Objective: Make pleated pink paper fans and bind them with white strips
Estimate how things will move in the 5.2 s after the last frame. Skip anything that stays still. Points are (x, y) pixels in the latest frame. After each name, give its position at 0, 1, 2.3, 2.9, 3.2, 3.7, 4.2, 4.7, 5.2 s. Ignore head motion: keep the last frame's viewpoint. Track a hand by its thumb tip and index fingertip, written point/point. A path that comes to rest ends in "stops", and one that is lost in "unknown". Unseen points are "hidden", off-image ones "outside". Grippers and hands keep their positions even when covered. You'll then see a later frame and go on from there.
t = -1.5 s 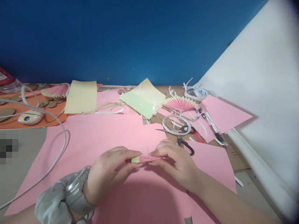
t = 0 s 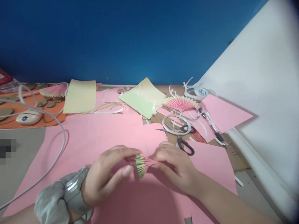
small pleated pink paper fan with green edge: (145, 164) (156, 170) (150, 153) (154, 150) (151, 151) (154, 151) (153, 151) (152, 151) (152, 154)
left hand: (135, 166)/(142, 154) (143, 164)/(153, 180) (133, 166)/(142, 156) (137, 166)/(143, 151) (138, 170)/(147, 152) (141, 183)/(157, 171) (131, 171)/(148, 171) (140, 175)/(149, 149) (138, 175)/(150, 160)
right hand: (154, 163)/(149, 165) (157, 161)/(157, 170) (163, 155)/(157, 156) (165, 153)/(160, 153) (164, 155)/(159, 154) (163, 152)/(158, 152) (162, 152)/(158, 153) (161, 153)/(157, 153) (162, 156)/(157, 154)

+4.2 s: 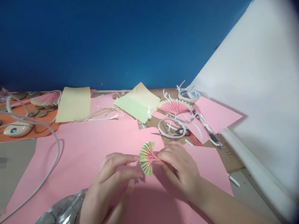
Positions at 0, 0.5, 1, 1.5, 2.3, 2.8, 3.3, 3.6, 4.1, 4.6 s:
small pleated pink paper fan with green edge: (149, 158) (147, 158) (147, 161) (143, 167) (146, 155) (142, 169) (144, 179) (143, 175) (140, 169) (138, 165)
left hand: (127, 181)/(144, 180) (136, 185)/(143, 158) (134, 185)/(145, 169) (137, 182)/(140, 172) (137, 184)/(143, 169) (135, 185)/(141, 158) (139, 183)/(144, 162) (142, 196)/(144, 177) (134, 182)/(140, 193) (135, 180)/(139, 187)
right hand: (158, 159)/(154, 159) (157, 160)/(153, 159) (158, 163)/(153, 161) (156, 167)/(150, 167) (153, 158)/(152, 162) (147, 168)/(151, 172) (149, 179)/(149, 182) (144, 175)/(145, 181) (143, 167)/(143, 176) (144, 167)/(142, 174)

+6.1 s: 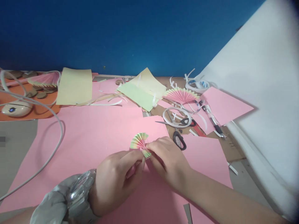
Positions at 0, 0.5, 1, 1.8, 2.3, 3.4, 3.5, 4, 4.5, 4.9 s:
left hand: (140, 162)/(141, 169) (142, 159)/(141, 170) (137, 162)/(140, 169) (139, 159)/(138, 168) (139, 159)/(138, 168) (141, 156)/(138, 168) (142, 155)/(137, 167) (141, 155)/(141, 166) (136, 161)/(139, 166) (139, 157)/(140, 165)
right hand: (148, 151)/(145, 152) (150, 150)/(146, 154) (149, 152)/(146, 155) (147, 154)/(143, 160) (147, 153)/(149, 163) (148, 153)/(149, 162) (149, 154)/(149, 162) (151, 157)/(148, 163) (152, 160)/(146, 162) (149, 156)/(146, 162)

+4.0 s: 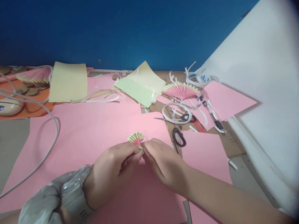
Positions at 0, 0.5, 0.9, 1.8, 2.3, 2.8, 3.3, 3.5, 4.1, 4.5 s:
small pleated pink paper fan with green edge: (137, 141) (138, 139) (137, 140) (141, 149) (141, 165) (137, 137) (142, 151) (145, 157) (156, 148) (154, 153)
left hand: (140, 153)/(139, 164) (134, 159)/(137, 164) (137, 155)/(139, 163) (133, 143)/(135, 146) (140, 152)/(138, 166) (126, 131)/(128, 143) (145, 157)/(144, 158) (146, 161)/(145, 163) (148, 166)/(147, 165) (151, 164)/(147, 181)
right hand: (149, 155)/(147, 161) (150, 157)/(145, 160) (147, 154)/(144, 160) (156, 140)/(150, 154) (151, 150)/(142, 149) (147, 168)/(157, 116) (140, 166)/(136, 140) (143, 169)/(134, 146) (180, 112)/(171, 122) (168, 129)/(157, 137)

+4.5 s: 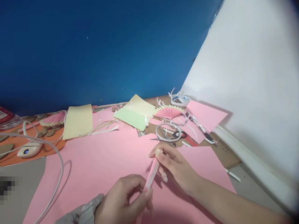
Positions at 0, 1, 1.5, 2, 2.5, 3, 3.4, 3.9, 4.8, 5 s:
small pleated pink paper fan with green edge: (151, 174) (139, 172) (134, 166) (134, 165) (134, 164) (131, 165) (132, 160) (134, 158) (135, 156) (137, 157)
left hand: (151, 186)/(150, 206) (143, 176)/(147, 195) (144, 179)/(144, 196) (144, 179)/(144, 196) (144, 178)/(144, 197) (144, 178)/(144, 195) (137, 170)/(140, 183) stops
right hand: (156, 151)/(151, 159) (149, 172)/(139, 167) (149, 176)/(139, 171) (148, 175)/(138, 169) (147, 173)/(138, 168) (147, 171)/(138, 172) (148, 180)/(134, 169) (146, 177)/(135, 165) (149, 180)/(133, 166) (150, 178)/(137, 168)

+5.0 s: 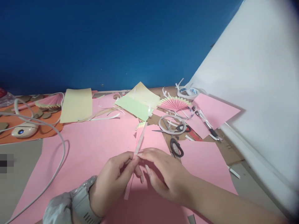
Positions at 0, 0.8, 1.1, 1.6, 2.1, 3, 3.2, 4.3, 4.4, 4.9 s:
left hand: (139, 158)/(142, 172) (142, 161)/(141, 177) (141, 164)/(140, 181) (141, 166)/(141, 180) (141, 166)/(141, 180) (143, 166)/(141, 181) (143, 166)/(142, 180) (145, 168)/(144, 186) stops
right hand: (151, 168)/(139, 157) (149, 161)/(141, 157) (147, 162)/(141, 162) (147, 162)/(142, 164) (146, 161)/(142, 165) (147, 159)/(143, 165) (146, 160)/(142, 163) (144, 160)/(145, 163) stops

